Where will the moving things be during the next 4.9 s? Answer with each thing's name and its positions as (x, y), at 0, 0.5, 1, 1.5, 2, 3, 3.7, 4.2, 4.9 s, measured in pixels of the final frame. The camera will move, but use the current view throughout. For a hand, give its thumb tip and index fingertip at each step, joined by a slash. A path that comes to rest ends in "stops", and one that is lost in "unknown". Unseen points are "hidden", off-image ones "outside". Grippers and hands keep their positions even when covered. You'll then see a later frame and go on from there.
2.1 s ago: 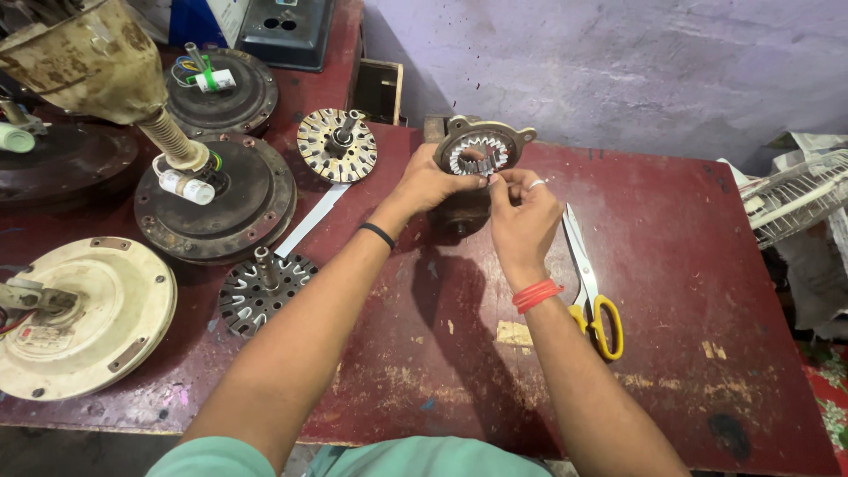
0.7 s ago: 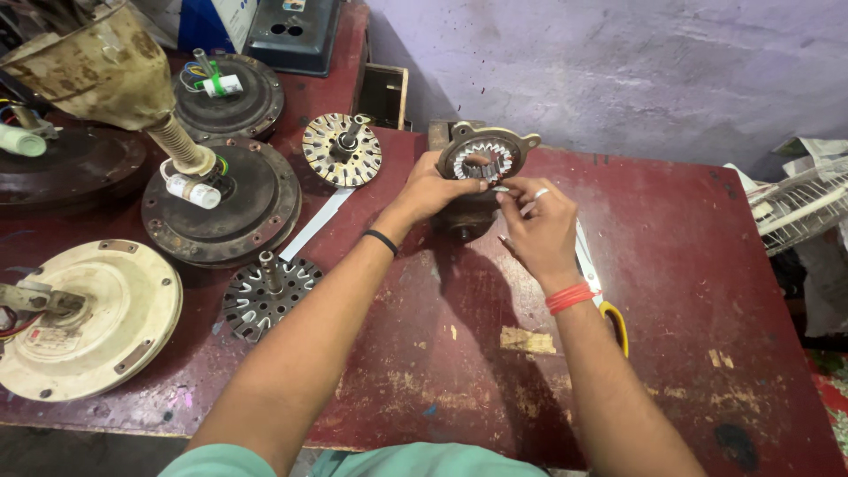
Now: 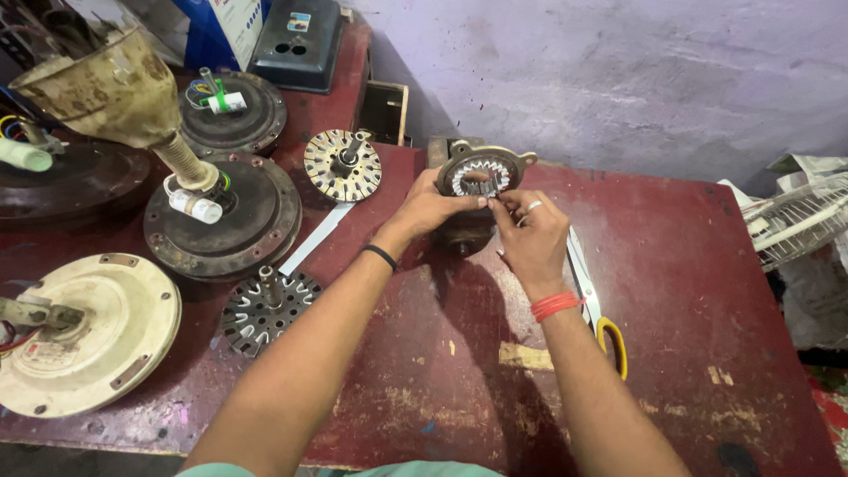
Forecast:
small pointed tool with brownish handle: hidden (524, 274) (524, 274) (524, 274) (524, 274) (524, 274) (524, 274) (524, 274) (529, 239)
right hand: (493, 203)/(503, 196) (506, 206)/(522, 189) (494, 194)/(524, 154) (496, 195)/(536, 138) (493, 198)/(507, 148) (494, 198)/(514, 164) (493, 192)/(522, 176) (535, 211)/(536, 196) (527, 243)/(528, 241)

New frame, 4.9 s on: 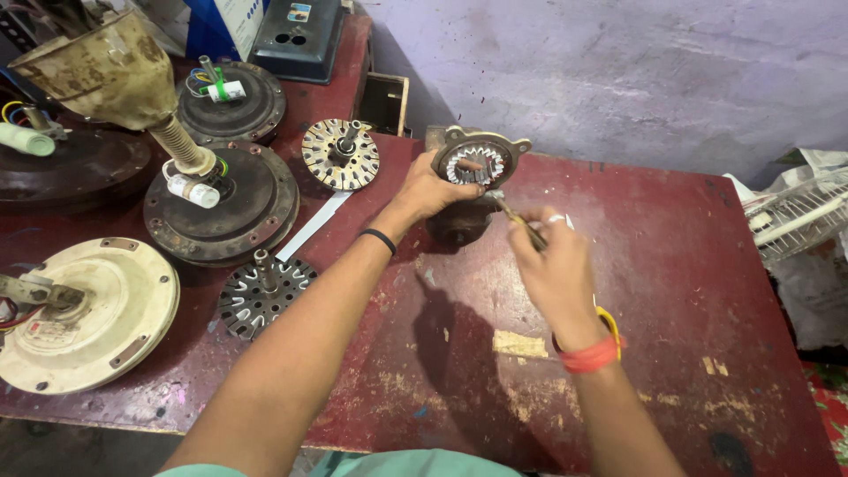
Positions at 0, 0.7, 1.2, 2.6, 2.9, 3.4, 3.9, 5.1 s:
small pointed tool with brownish handle: (522, 224) (502, 209) (499, 214) (514, 226) (543, 240) hidden hidden (556, 276)
left hand: (478, 192)/(476, 169) (475, 190)/(474, 169) (477, 192)/(475, 171) (478, 192)/(475, 168) (474, 192)/(472, 165) (474, 198)/(479, 169) (469, 201)/(475, 171) (453, 225)/(469, 203)
right hand: (520, 228)/(522, 227) (495, 206)/(504, 206) (491, 210)/(499, 205) (506, 221)/(511, 214) (535, 239)/(544, 231) (499, 209)/(507, 204) (498, 203)/(500, 211) (483, 236)/(490, 229)

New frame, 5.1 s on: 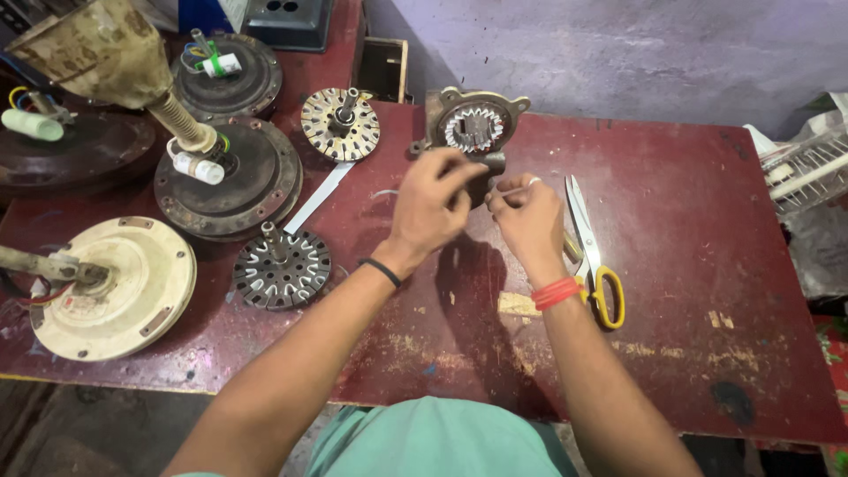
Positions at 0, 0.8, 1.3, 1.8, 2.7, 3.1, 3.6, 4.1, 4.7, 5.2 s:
left hand: (459, 188)/(475, 164) (497, 189)/(499, 176) (475, 173)/(482, 158) (427, 116)/(443, 105) (456, 87)/(463, 109) (448, 89)/(461, 108) (445, 98)/(459, 114) (443, 106)/(454, 121) (439, 109)/(457, 122) (438, 108)/(460, 127)
right hand: (491, 198)/(499, 192) (517, 168)/(515, 173) (506, 148)/(510, 144) (498, 136)/(508, 146) (479, 155)/(491, 145) (484, 157)/(491, 151) (485, 159)/(489, 150) (492, 153)/(500, 146) (482, 153)/(488, 149) (483, 152)/(489, 147)

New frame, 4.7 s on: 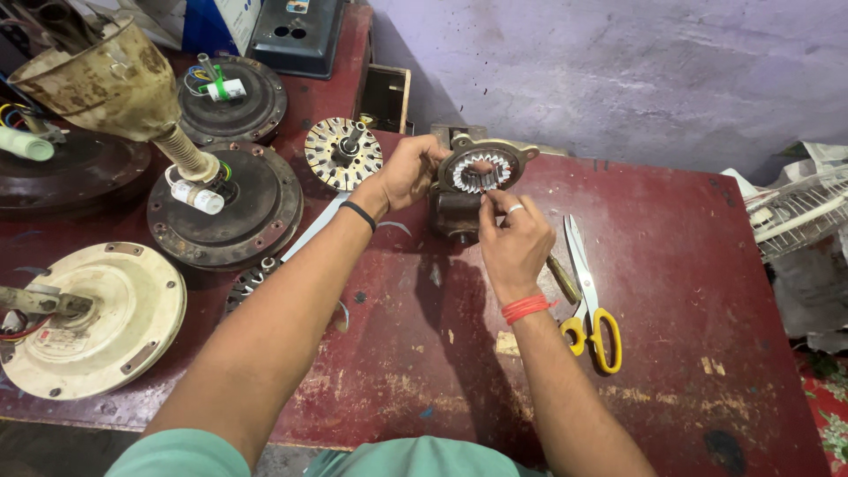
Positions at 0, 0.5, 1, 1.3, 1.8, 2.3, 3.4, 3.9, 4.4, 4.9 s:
left hand: (441, 148)/(459, 163) (441, 147)/(461, 166) (444, 152)/(451, 170) (444, 159)/(452, 168) (460, 210)/(482, 174) (485, 197)/(485, 171) (483, 206)/(484, 172) (484, 201)/(482, 163) (483, 200)/(487, 173) (481, 196)/(484, 173)
right hand: (485, 198)/(491, 194) (486, 196)/(491, 192) (491, 195)/(511, 190) (492, 191)/(522, 174) (488, 193)/(501, 176) (497, 256)/(495, 248) (506, 244)/(521, 229) (495, 205)/(498, 212) (501, 203)/(504, 206) (495, 194)/(510, 190)

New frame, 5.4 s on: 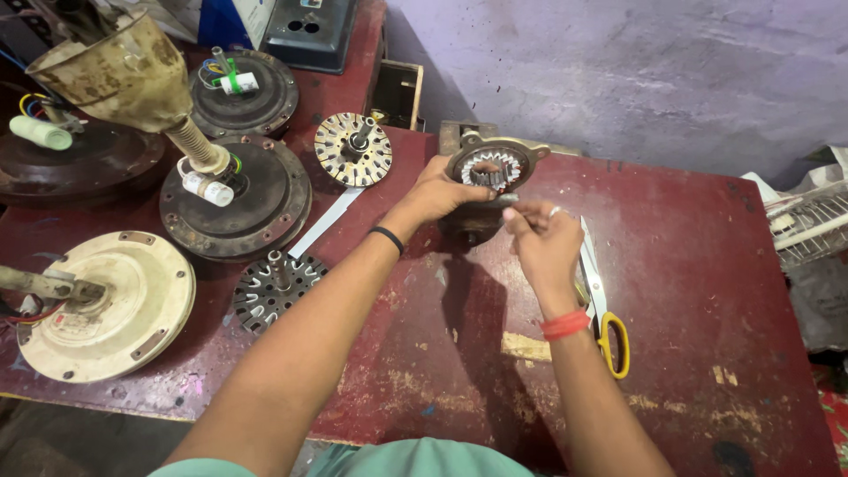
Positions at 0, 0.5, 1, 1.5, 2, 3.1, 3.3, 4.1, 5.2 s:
left hand: (488, 196)/(494, 172) (490, 196)/(494, 175) (491, 194)/(497, 173) (489, 197)/(496, 174) (490, 199)/(493, 177) (503, 235)/(508, 221) (501, 226)/(503, 217) (460, 127)/(470, 145) (468, 134)/(477, 159)
right hand: (508, 211)/(513, 207) (535, 312)/(528, 306) (505, 217)/(522, 204) (513, 205)/(518, 202) (521, 283)/(517, 276) (513, 261)/(510, 257) (522, 219)/(525, 218) (501, 179)/(507, 182) (539, 227)/(530, 230)

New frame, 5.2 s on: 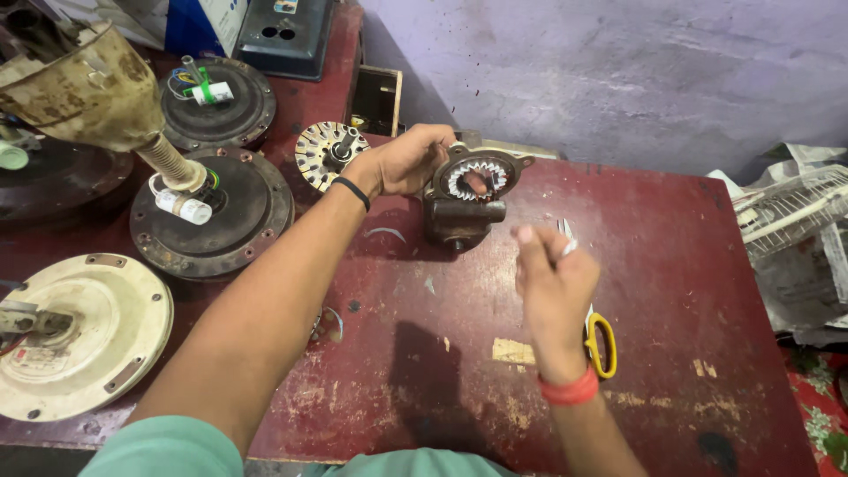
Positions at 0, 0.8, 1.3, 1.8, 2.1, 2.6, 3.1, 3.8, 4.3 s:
left hand: (450, 145)/(461, 169) (446, 136)/(455, 170) (436, 149)/(451, 168) (460, 209)/(475, 182) (478, 199)/(476, 179) stops
right hand: (526, 237)/(517, 239) (476, 209)/(484, 199) (481, 203)/(486, 197) (499, 198)/(495, 204) (493, 199)/(491, 203) (500, 206)/(517, 200) (488, 190)/(526, 140) (491, 200)/(498, 142) (488, 200)/(504, 143)

